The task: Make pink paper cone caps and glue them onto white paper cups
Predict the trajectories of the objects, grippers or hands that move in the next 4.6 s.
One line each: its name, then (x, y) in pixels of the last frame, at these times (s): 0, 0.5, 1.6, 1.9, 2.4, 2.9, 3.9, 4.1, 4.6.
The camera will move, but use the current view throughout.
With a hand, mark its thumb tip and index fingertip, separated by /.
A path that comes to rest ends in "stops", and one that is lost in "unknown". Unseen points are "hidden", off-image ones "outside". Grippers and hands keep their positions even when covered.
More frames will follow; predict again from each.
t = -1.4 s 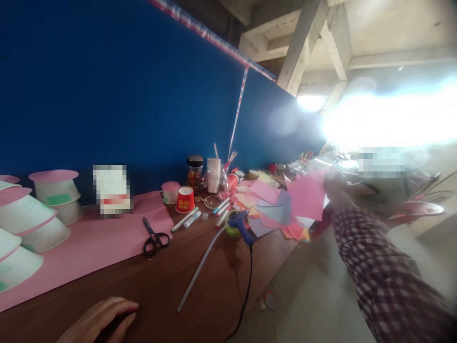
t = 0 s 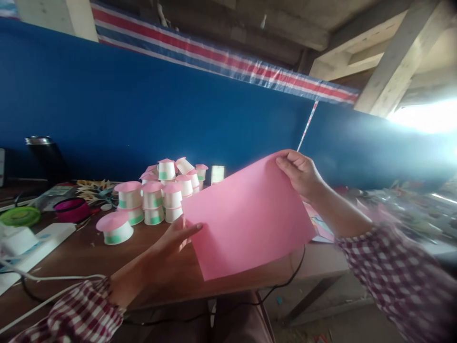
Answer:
pink paper sheet: (248, 215) (207, 241) (215, 251) stops
left hand: (205, 224)/(207, 218) (177, 228)/(175, 234) (191, 269)/(194, 250) (192, 271)/(193, 252) (194, 270)/(194, 249) (193, 268)/(194, 248) (193, 269)/(194, 248) (193, 268)/(194, 248) (203, 257)/(203, 241)
right hand: (277, 160)/(273, 162) (250, 198)/(249, 199) (263, 233)/(257, 229) (284, 243)/(280, 239) (305, 231)/(312, 229) (305, 228)/(307, 230) (310, 226)/(308, 225) (310, 225)/(307, 222) (307, 221)/(307, 216)

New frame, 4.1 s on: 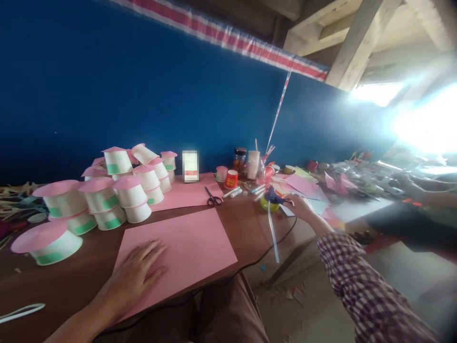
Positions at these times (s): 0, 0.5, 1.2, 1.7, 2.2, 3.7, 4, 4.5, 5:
left hand: (165, 269)/(166, 246) (176, 255)/(176, 238) (181, 263)/(181, 243) (187, 255)/(187, 237) (192, 249)/(190, 234) (187, 250)/(191, 230) stops
right hand: (285, 202)/(283, 200) (282, 199)/(283, 194) (210, 263)/(202, 243) (215, 256)/(206, 236) (220, 251)/(210, 233) (212, 241)/(213, 224) (210, 239)/(212, 223) (210, 212)/(208, 203) (216, 200)/(216, 199)

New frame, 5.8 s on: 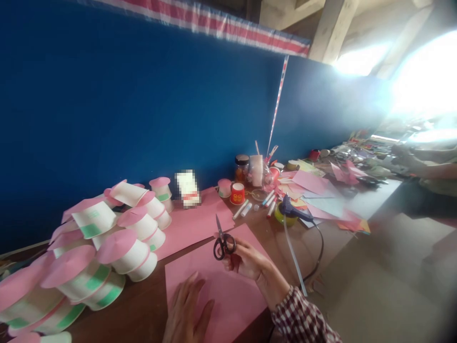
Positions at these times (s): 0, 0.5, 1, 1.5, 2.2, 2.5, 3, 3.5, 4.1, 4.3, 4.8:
black-handled scissors: (223, 240) (226, 246) (231, 276) (227, 278) (212, 249) (206, 234) (207, 233) (200, 231) (199, 231) (203, 230) (216, 222)
left hand: (208, 302)/(204, 280) (204, 299)/(201, 280) (202, 297)/(198, 277) (199, 300)/(198, 279) (209, 262)/(211, 256) (203, 241)/(207, 239) (200, 243)/(202, 242) (201, 245)/(202, 241) (198, 242)/(201, 242) (198, 242)/(200, 241) (200, 246)/(202, 244)
right hand: (228, 243)/(221, 240) (228, 250)/(220, 244) (234, 284)/(223, 272) (233, 284)/(221, 269) (213, 256)/(210, 245) (210, 237)/(206, 224) (210, 239)/(208, 226) (205, 242)/(206, 226) (207, 239)/(206, 228) (215, 231)/(212, 224) (226, 219)/(227, 219)

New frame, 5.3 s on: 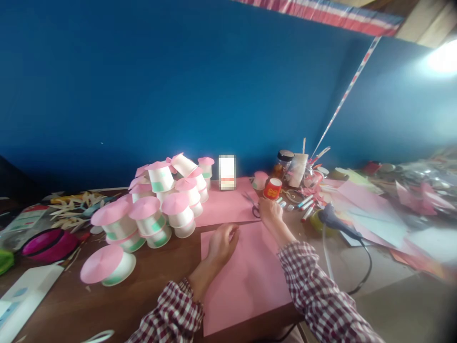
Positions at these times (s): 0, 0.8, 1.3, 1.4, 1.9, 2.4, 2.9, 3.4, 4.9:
red paper cup: (272, 189) (272, 189) (272, 189) (272, 189) (272, 189) (274, 184) (260, 220) (229, 234) (222, 240)
left hand: (238, 230)/(239, 228) (239, 235)/(241, 234) (239, 234)/(241, 234) (239, 234)/(241, 234) (239, 234)/(240, 233) (240, 235)/(241, 236) (242, 249)/(242, 244) (218, 278)/(219, 267) (224, 282)/(221, 276)
right hand: (261, 206)/(260, 205) (268, 194)/(266, 194) (281, 178)/(281, 178) (282, 177)/(282, 177) (278, 185)/(283, 176) (275, 183)/(280, 172) (265, 221)/(272, 200) (234, 236)/(233, 216) (222, 251)/(227, 227)

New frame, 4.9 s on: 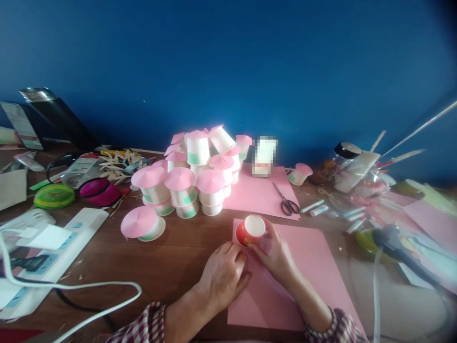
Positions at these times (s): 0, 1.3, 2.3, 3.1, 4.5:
left hand: (247, 273)/(244, 266) (240, 252)/(240, 249) (256, 241)/(249, 220) (251, 242)/(247, 219) (250, 242)/(247, 220)
right hand: (250, 242)/(258, 218) (251, 243)/(256, 219) (259, 249)/(260, 220) (309, 205)/(306, 201) unknown

